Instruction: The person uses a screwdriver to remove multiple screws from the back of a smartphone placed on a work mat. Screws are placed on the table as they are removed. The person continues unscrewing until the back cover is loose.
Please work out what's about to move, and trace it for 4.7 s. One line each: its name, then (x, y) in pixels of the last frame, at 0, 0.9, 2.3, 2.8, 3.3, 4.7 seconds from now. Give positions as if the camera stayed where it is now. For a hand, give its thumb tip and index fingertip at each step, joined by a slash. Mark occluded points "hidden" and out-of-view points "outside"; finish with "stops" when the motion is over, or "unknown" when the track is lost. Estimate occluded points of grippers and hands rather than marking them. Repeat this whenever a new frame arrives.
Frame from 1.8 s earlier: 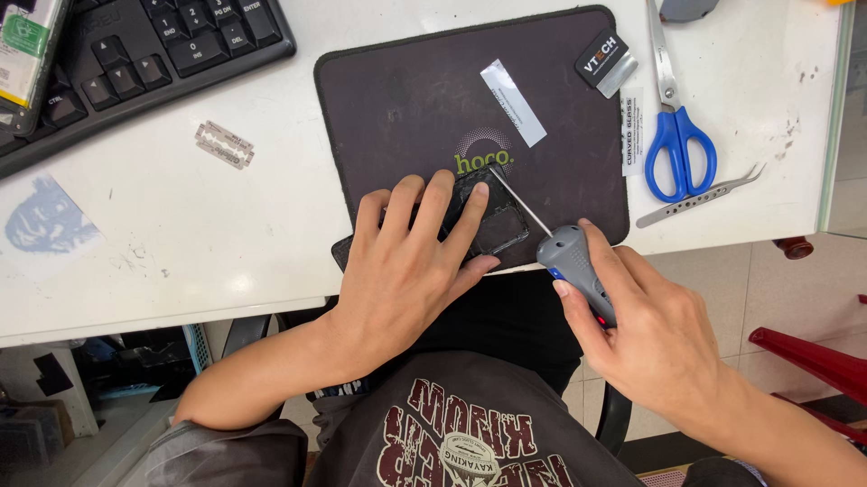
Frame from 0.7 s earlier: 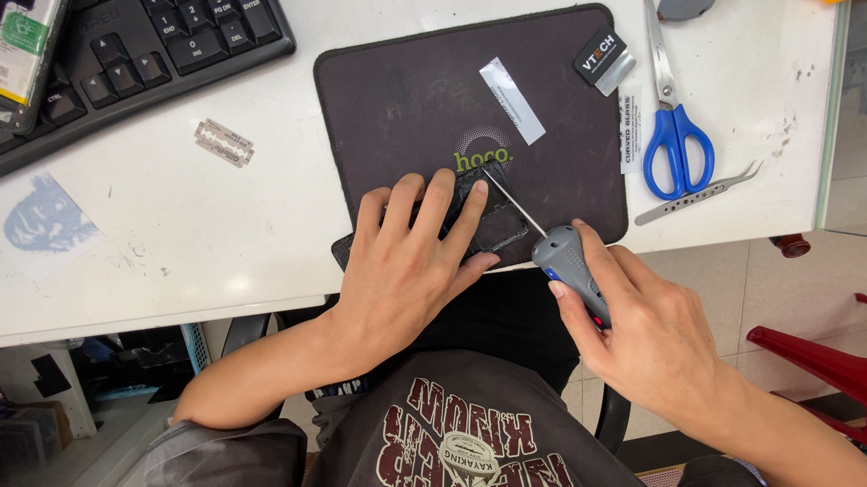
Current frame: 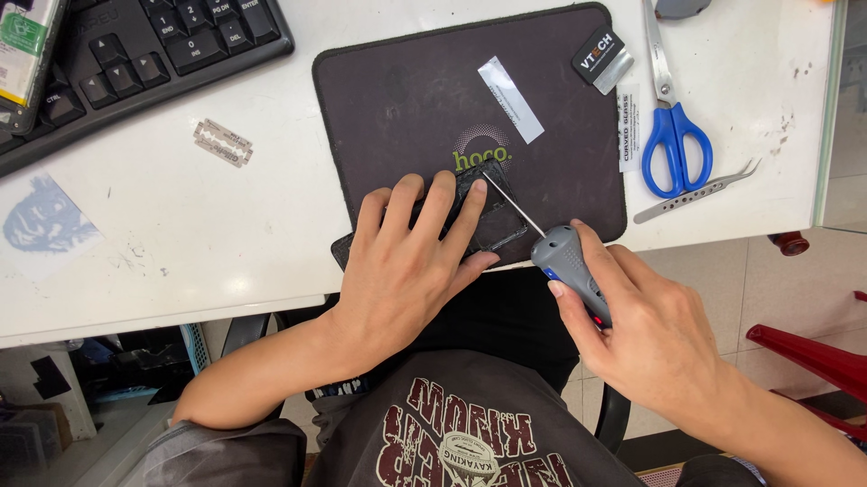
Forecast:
gray electric screwdriver tool: (569, 266) (568, 265) (570, 261) (561, 267) (571, 324) (555, 350)
left hand: (491, 259)/(474, 184) (494, 259)/(477, 183) (493, 257)/(476, 184) (493, 257)/(477, 184) (501, 287)/(502, 251) (234, 214)/(210, 189)
right hand: (557, 289)/(577, 227) (556, 287)/(577, 225) (557, 281)/(578, 222) (552, 288)/(570, 226) (567, 345)/(562, 282) (576, 358)/(534, 311)

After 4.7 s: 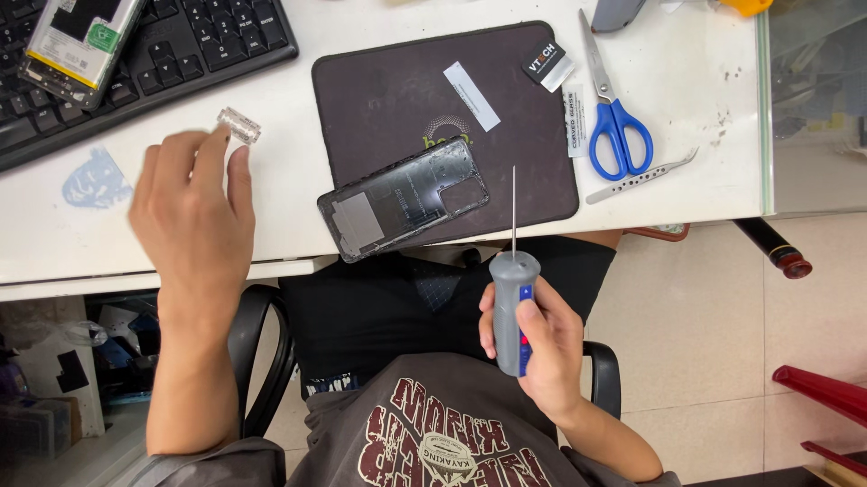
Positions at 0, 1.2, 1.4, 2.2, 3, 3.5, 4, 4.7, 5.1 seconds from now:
gray electric screwdriver tool: (513, 300) (511, 127) (513, 127) (569, 240) (549, 250) (549, 267) stops
left hand: (241, 155)/(224, 131) (472, 214)/(494, 142) (478, 187)/(501, 120) (495, 231)/(526, 184) (483, 236)/(526, 184) (489, 244)/(527, 193) (491, 242)/(530, 193) stops
right hand: (528, 302)/(497, 269) (491, 156)/(550, 109) (489, 154)/(548, 104) (574, 237)/(571, 200) (557, 259)/(556, 217) (554, 273)/(556, 224) stops

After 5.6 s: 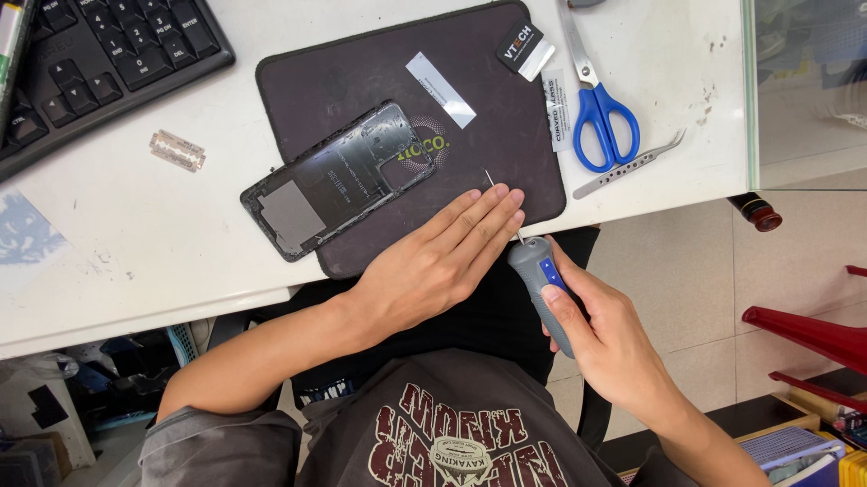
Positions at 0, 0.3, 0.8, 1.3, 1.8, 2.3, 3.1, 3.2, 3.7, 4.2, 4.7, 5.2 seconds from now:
gray electric screwdriver tool: (540, 280) (556, 293) (515, 348) (497, 376) (504, 382) (503, 382) (487, 408) (486, 409) (479, 402) (493, 391) (495, 383) (500, 381)
left hand: (473, 261)/(511, 209) (472, 271)/(519, 214) (493, 277)/(516, 239) (463, 259)/(493, 225) (451, 244)/(486, 228) (439, 227)/(478, 226) (370, 171)/(412, 216) (370, 171)/(409, 220) (387, 182)/(418, 225) (427, 211)/(450, 242) (429, 214)/(448, 253) (431, 212)/(452, 251)
right hand: (548, 290)/(544, 240) (568, 305)/(563, 249) (558, 347)/(496, 315) (536, 399)/(467, 322) (555, 411)/(474, 315) (555, 407)/(470, 314) (546, 437)/(446, 333) (545, 438)/(450, 330) (523, 423)/(446, 338) (527, 410)/(463, 342) (527, 392)/(464, 345) (535, 387)/(471, 341)

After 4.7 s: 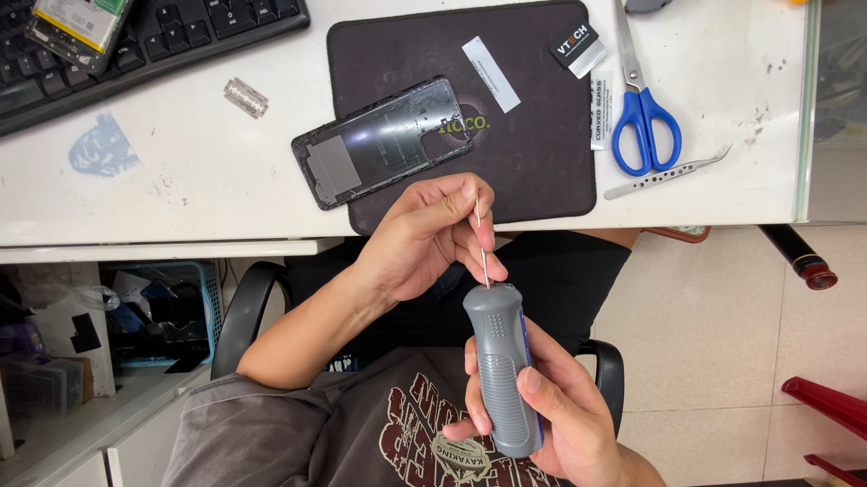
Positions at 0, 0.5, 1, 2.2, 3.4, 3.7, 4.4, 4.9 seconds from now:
gray electric screwdriver tool: (501, 354) (506, 352) (510, 356) (507, 346) (505, 330) (562, 313) (536, 209) (534, 183)
black phone back cover: (381, 142) (381, 142) (381, 142) (381, 142) (381, 142) (381, 142) (429, 167) (423, 164)
left hand: (465, 180)/(476, 221) (467, 180)/(481, 221) (475, 200)/(489, 235) (489, 253)/(501, 203) (471, 201)/(501, 183) (444, 200)/(433, 131) (424, 165)/(423, 121) (406, 167)/(435, 114)
right hand: (532, 363)/(476, 318) (540, 359)/(483, 315) (542, 361)/(493, 306) (540, 339)/(483, 308) (502, 401)/(509, 267) (579, 307)/(554, 262) (530, 221)/(547, 170) (529, 205)/(542, 148)

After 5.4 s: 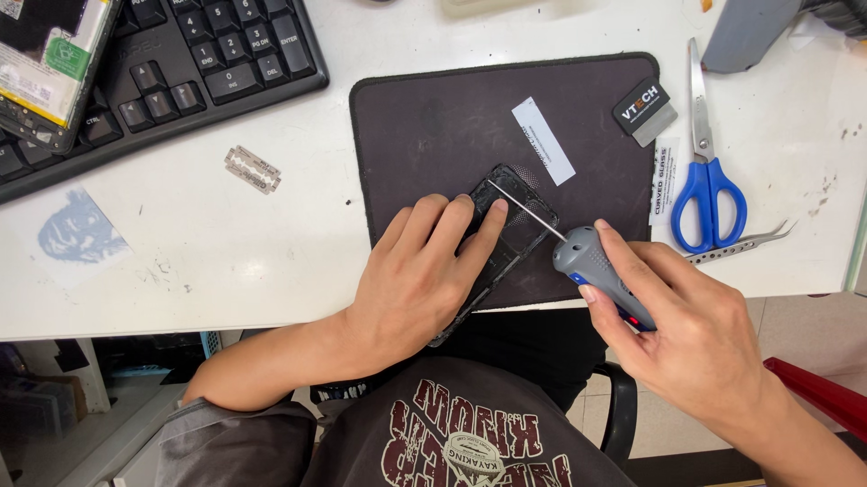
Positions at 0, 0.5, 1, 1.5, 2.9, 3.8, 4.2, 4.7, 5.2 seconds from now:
gray electric screwdriver tool: (596, 269) (597, 265) (597, 267) (596, 266) (677, 286) (671, 275) (670, 281) stops
black phone back cover: (484, 254) (484, 254) (485, 255) (483, 254) (446, 236) stops
left hand: (462, 254)/(495, 202) (462, 252)/(496, 200) (463, 254)/(497, 201) (462, 254)/(496, 201) (464, 298)/(491, 252) (493, 303)/(512, 234) (493, 302)/(504, 242) (494, 301)/(507, 244) unknown
right hand: (589, 294)/(602, 230) (590, 289)/(606, 228) (589, 289)/(605, 228) (589, 291)/(601, 228) (679, 316)/(691, 242) (679, 306)/(685, 244) (672, 310)/(676, 247) stops

